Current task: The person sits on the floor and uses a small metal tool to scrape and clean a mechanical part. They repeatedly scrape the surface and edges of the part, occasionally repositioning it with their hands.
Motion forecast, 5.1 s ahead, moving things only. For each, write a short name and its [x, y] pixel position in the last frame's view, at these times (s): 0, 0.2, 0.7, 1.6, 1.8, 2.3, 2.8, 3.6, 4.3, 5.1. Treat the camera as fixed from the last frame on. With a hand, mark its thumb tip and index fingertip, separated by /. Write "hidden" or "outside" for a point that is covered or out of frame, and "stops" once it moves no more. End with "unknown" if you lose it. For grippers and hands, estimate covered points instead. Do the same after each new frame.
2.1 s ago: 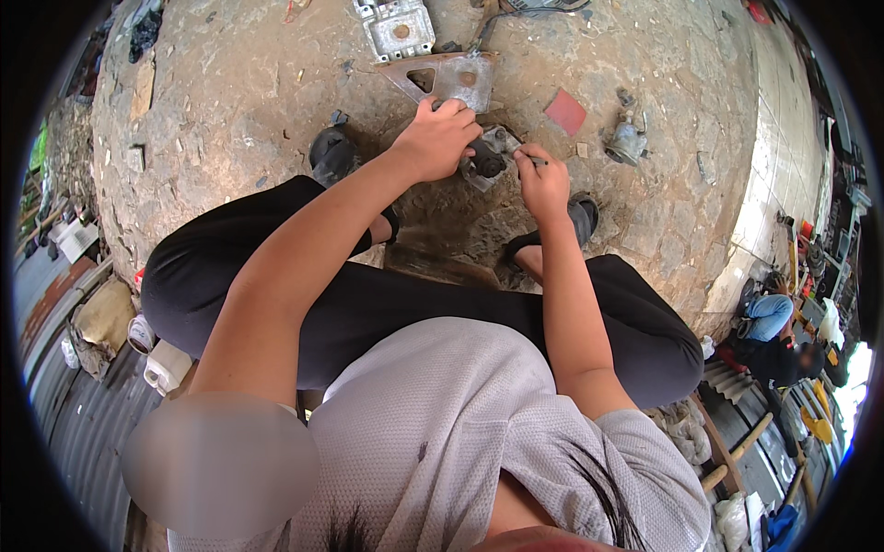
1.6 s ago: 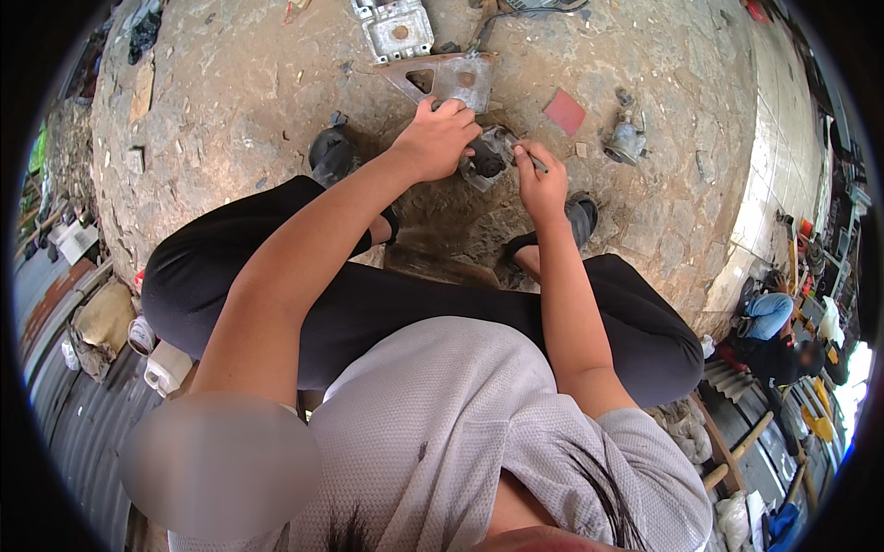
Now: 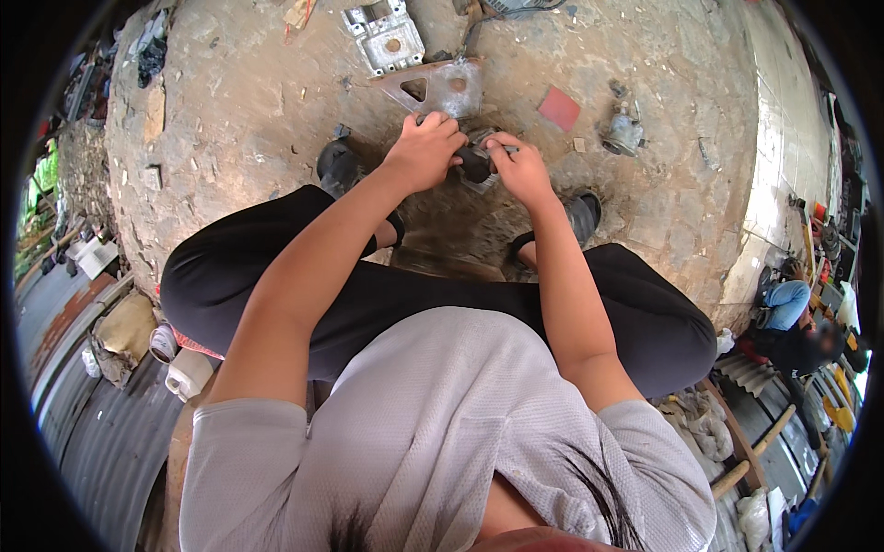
small metal scraping tool: [497, 148] [500, 133] [497, 173] [484, 170] [475, 178] [486, 175] [473, 186] [491, 174] [513, 165] [511, 172]
left hand: [456, 159]/[460, 141] [449, 162]/[454, 144] [430, 189]/[445, 167] [421, 204]/[419, 195] [426, 198]/[424, 193] stops
right hand: [490, 143]/[488, 147] [494, 137]/[494, 138] [497, 177]/[496, 169] [473, 174]/[476, 169] [468, 181]/[470, 175] [475, 177]/[474, 170] [469, 186]/[470, 177] [478, 176]/[480, 169] [492, 168]/[496, 162] [497, 170]/[500, 165]

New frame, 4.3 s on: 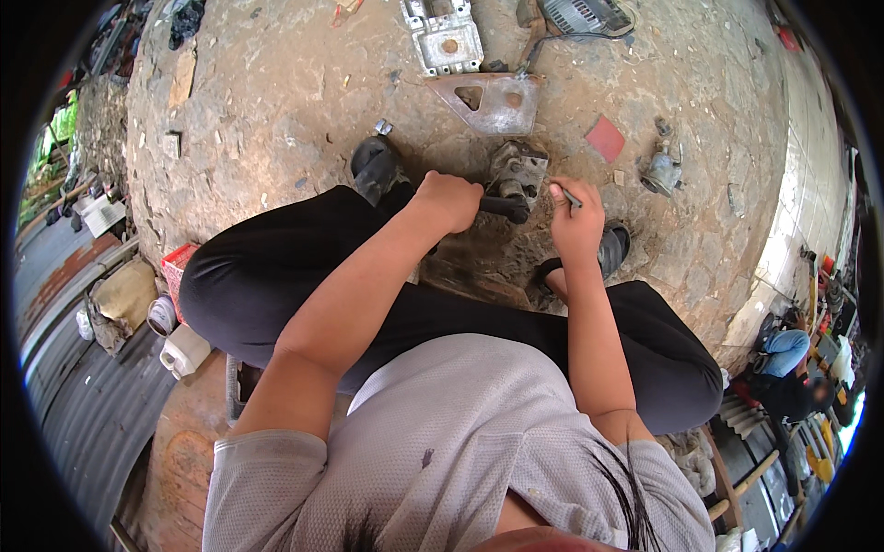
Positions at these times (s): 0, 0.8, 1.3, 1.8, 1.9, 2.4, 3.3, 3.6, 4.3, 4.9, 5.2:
small metal scraping tool: [564, 193] [559, 199] [555, 199] [546, 204] [545, 206] [542, 218] [553, 207] [554, 208] [551, 207] [551, 207] [545, 212]
right hand: [542, 192]/[547, 187] [546, 195]/[549, 190] [546, 196]/[551, 193] [541, 200]/[548, 198] [538, 202]/[545, 200] [537, 212]/[541, 208] [542, 206]/[545, 204] [546, 203]/[548, 201] [541, 203]/[545, 200] stops

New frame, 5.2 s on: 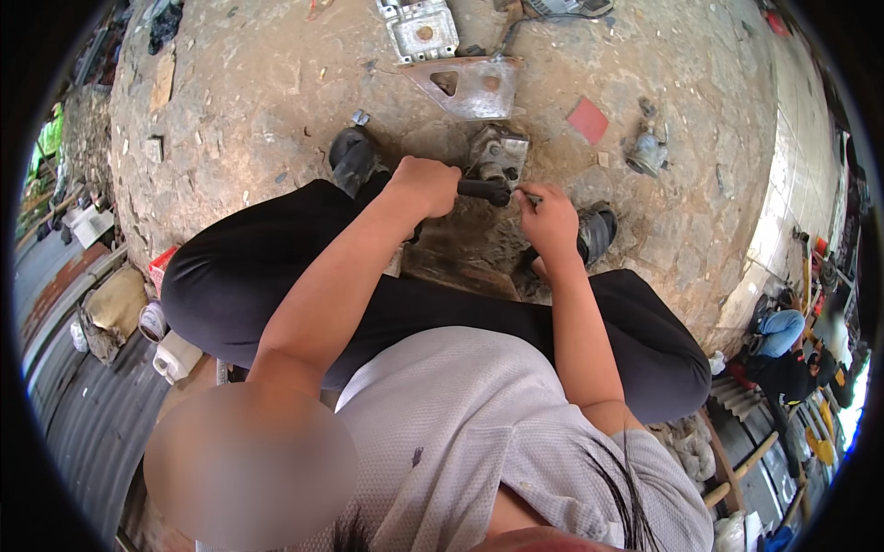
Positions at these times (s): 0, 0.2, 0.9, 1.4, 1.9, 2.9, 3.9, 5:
small metal scraping tool: [526, 195] [532, 191] [544, 195] [535, 193] [551, 194] [556, 185] [541, 189] [550, 185]
right hand: [521, 190]/[524, 187] [520, 191]/[523, 187] [532, 189]/[535, 186] [530, 189]/[533, 186] [539, 184]/[542, 179] stops

